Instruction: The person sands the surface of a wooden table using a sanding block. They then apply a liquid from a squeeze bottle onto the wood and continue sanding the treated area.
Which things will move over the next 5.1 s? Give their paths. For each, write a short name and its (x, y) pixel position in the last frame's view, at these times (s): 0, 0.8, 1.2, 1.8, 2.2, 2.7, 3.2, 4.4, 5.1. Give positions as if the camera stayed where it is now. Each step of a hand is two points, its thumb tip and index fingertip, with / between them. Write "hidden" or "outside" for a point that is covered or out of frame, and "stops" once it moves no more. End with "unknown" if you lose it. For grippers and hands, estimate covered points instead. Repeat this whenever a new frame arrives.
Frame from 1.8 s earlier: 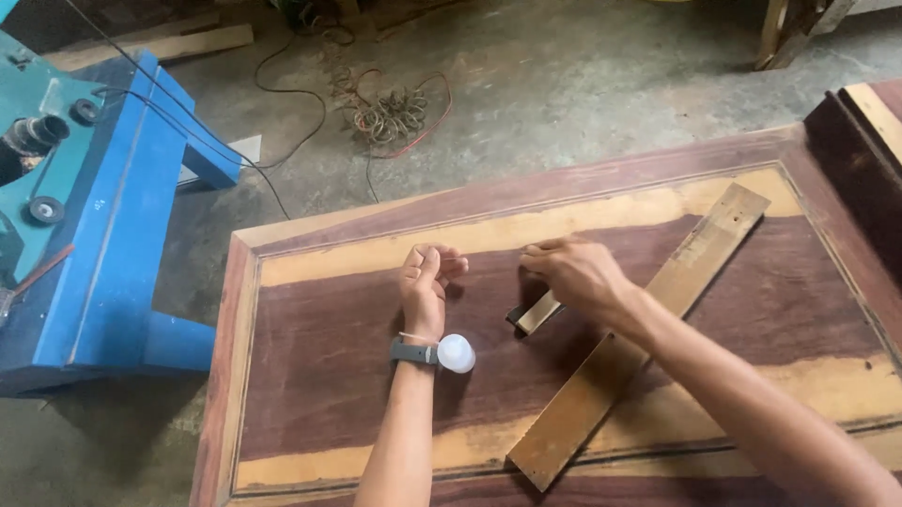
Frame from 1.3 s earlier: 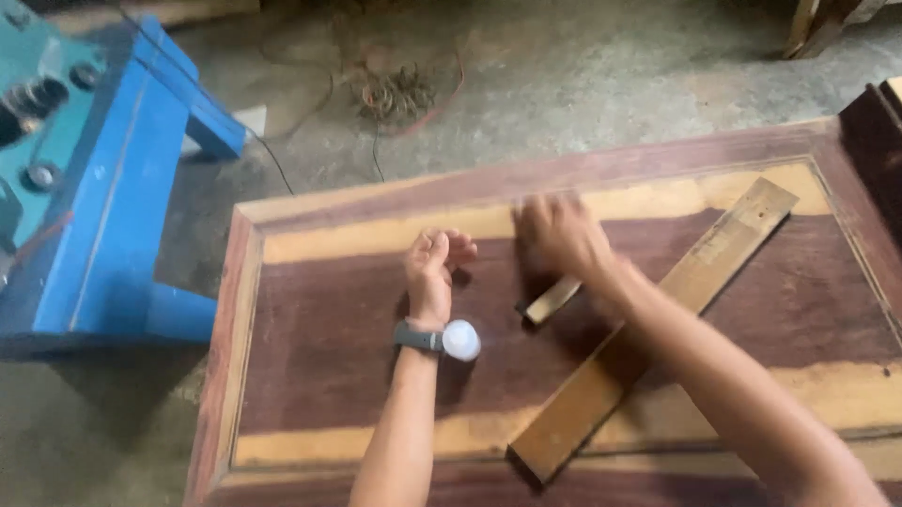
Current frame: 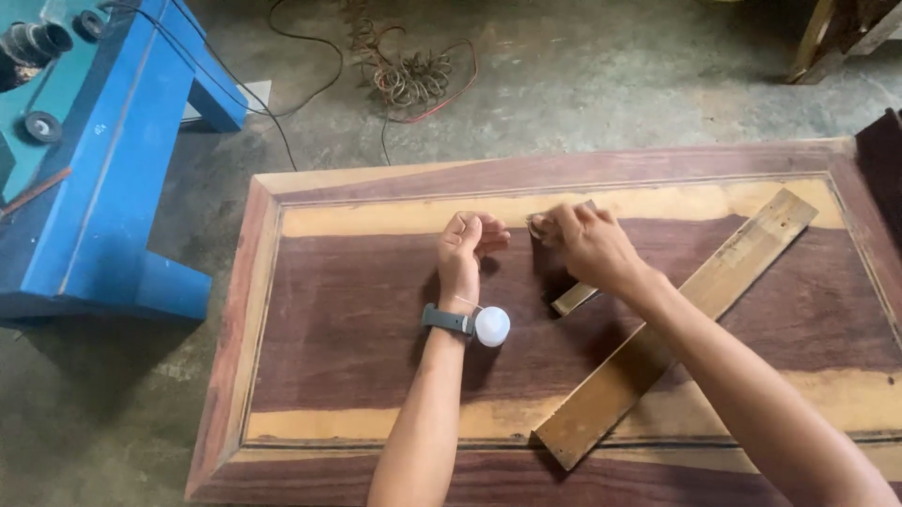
brown sandpaper piece: (561, 228) (574, 227) (564, 216) (555, 187) (549, 182) (551, 180) (560, 196) (555, 182) (563, 174)
right hand: (555, 244)/(554, 220) (555, 251)/(547, 226) (543, 232)/(541, 215) (552, 189)/(543, 173) (539, 185)/(536, 171) (539, 187)/(532, 172) (545, 205)/(533, 192) (541, 193)/(536, 169) (538, 168)/(562, 157)

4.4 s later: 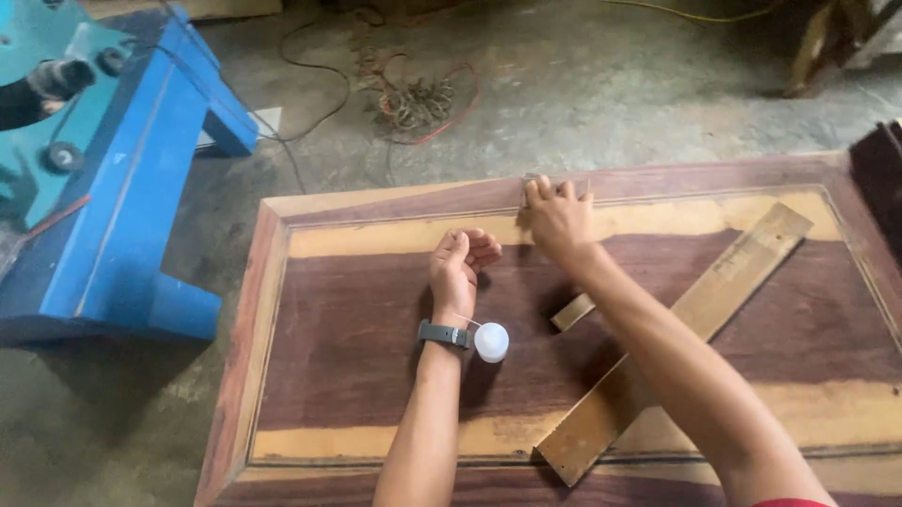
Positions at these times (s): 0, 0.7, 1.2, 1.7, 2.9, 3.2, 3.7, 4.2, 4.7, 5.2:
brown sandpaper piece: (550, 200) (557, 192) (603, 199) (564, 217) (548, 201) (571, 239) (563, 232) (561, 228) (557, 211) (553, 204)
left hand: (462, 232)/(478, 232) (461, 232)/(478, 231) (458, 232)/(475, 232) (457, 233)/(475, 232) (465, 261)/(461, 234) (477, 268)/(468, 233) (484, 269)/(471, 232) (492, 267)/(472, 230) (493, 263)/(472, 229) (485, 260)/(466, 232)
right hand: (536, 212)/(530, 187) (533, 187)/(555, 175) (585, 203)/(583, 190) (560, 231)/(539, 208) (529, 218)/(517, 195) (585, 273)/(548, 246) (572, 252)/(533, 228) (551, 242)/(533, 213) (553, 227)/(527, 201) (547, 227)/(523, 201)

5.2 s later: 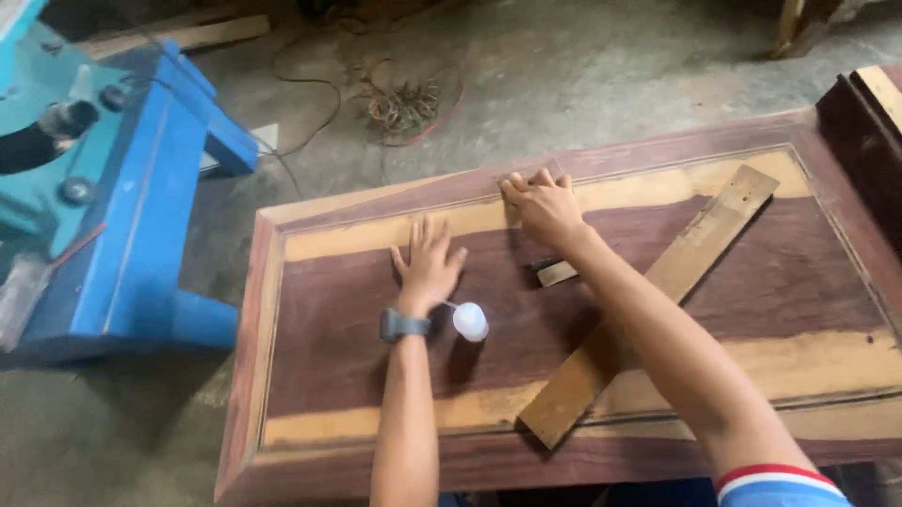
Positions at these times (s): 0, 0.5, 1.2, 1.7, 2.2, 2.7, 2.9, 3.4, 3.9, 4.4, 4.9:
brown sandpaper piece: (531, 187) (615, 182) (530, 167) (524, 226) (516, 220) (505, 213) (512, 234) (511, 239) (507, 238) (517, 235) (508, 217)
left hand: (466, 245)/(449, 220) (421, 403)/(425, 372) (529, 182)/(531, 153) (520, 241)/(525, 218) (514, 239)/(510, 196) (506, 222)/(513, 191) (517, 259)/(519, 218) (517, 264)/(516, 222) (511, 254)/(510, 214) (513, 245)/(521, 212) (507, 231)/(516, 193)
right hand: (527, 210)/(503, 186) (654, 155)/(640, 155) (669, 170)/(629, 157) (693, 167)/(653, 151) (696, 165)/(655, 147) (701, 164)/(657, 145) (700, 166)/(656, 147) (699, 167)/(654, 148) (703, 164)/(657, 144) (827, 137)/(823, 124) (861, 152)/(843, 147)

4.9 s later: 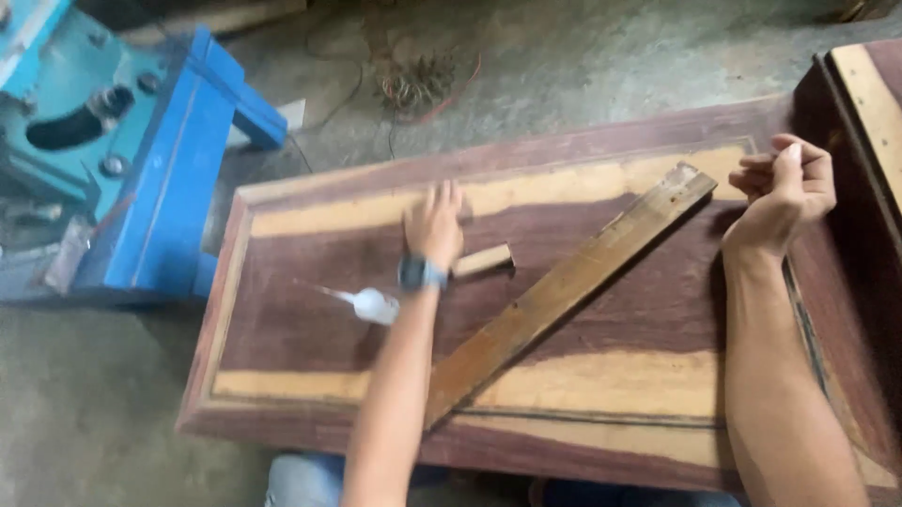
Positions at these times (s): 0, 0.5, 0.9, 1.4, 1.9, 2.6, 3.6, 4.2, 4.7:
brown sandpaper piece: (448, 208) (438, 190) (445, 207) (456, 197) (517, 219) (554, 181) (545, 199) (548, 212) (549, 194)
left hand: (446, 222)/(457, 185) (450, 202)/(445, 173) (441, 219)/(455, 183) (450, 206)/(467, 174) (499, 239)/(534, 201) (545, 191)/(576, 160) (541, 208)/(569, 177) (536, 227)/(571, 196) (551, 206)/(569, 177)

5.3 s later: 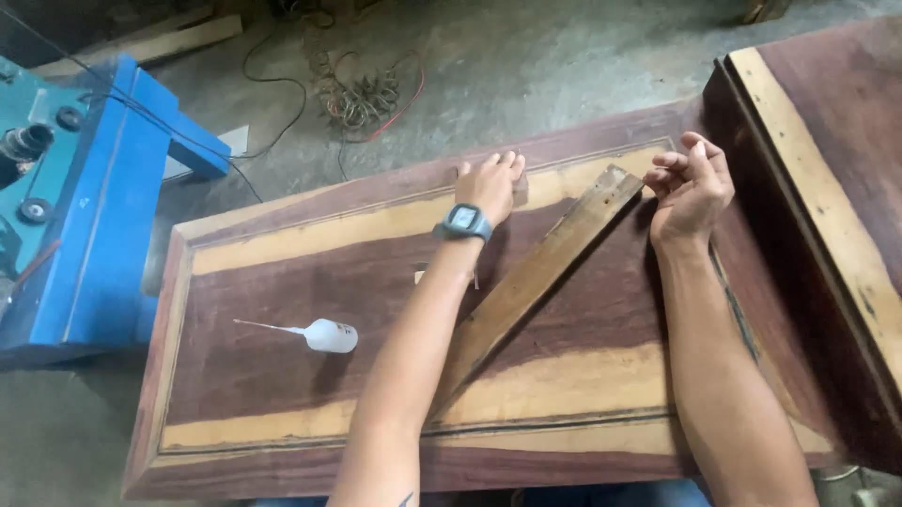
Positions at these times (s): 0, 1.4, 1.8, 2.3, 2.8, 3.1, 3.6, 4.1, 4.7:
brown sandpaper piece: (502, 184) (489, 182) (485, 212) (489, 213) (471, 230) (443, 246) (448, 247) stops
white squeeze bottle with long nozzle: (331, 335) (331, 335) (331, 335) (331, 335) (331, 335) (331, 335) (331, 335) (322, 329) (508, 187)
left hand: (500, 186)/(523, 157) (497, 183)/(513, 156) (492, 217)/(507, 194) (497, 218)/(513, 194) (467, 247)/(497, 214) (428, 271)/(452, 236) (435, 271)/(457, 240) (437, 271)/(456, 240) (454, 266)/(446, 242)
right hand: (701, 145)/(690, 137) (595, 191)/(602, 200) (605, 195)/(601, 201) (604, 196)/(600, 203) (604, 196)/(600, 203) (598, 194)/(605, 193) (288, 347)/(331, 237) (320, 361)/(320, 305) (483, 183)/(527, 141)

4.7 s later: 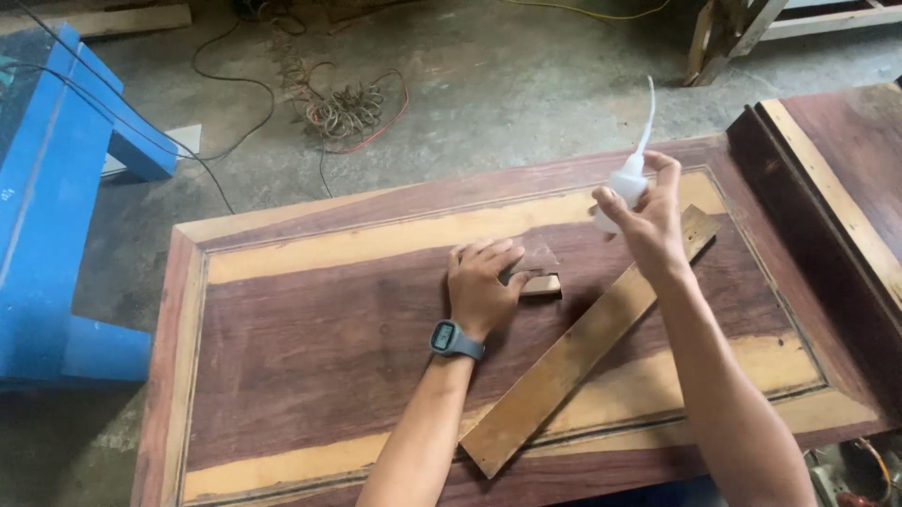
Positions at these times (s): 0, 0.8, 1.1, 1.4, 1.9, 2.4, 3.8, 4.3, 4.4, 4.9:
brown sandpaper piece: (527, 256) (491, 248) (495, 249) (451, 249) (444, 240) (454, 245) (453, 245) (453, 245) (453, 245) (467, 228)
white squeeze bottle with long nozzle: (620, 197) (632, 219) (643, 210) (636, 214) (625, 215) (624, 215) (622, 215) (622, 215) (623, 215) (646, 204)
left hand: (529, 277)/(523, 253) (503, 263)/(505, 248) (514, 268)/(483, 227) (458, 256)/(435, 228) (447, 250)/(457, 238) (464, 265)/(469, 251) (463, 266)/(467, 252) (463, 266)/(467, 251) (463, 266)/(467, 251) (475, 236)/(486, 221)
right hand: (598, 192)/(638, 156) (612, 224)/(632, 206) (620, 210)/(634, 198) (616, 220)/(628, 203) (606, 218)/(619, 204) (604, 219)/(618, 205) (604, 219)/(616, 204) (604, 219)/(617, 204) (605, 217)/(617, 202) (625, 205)/(633, 196)

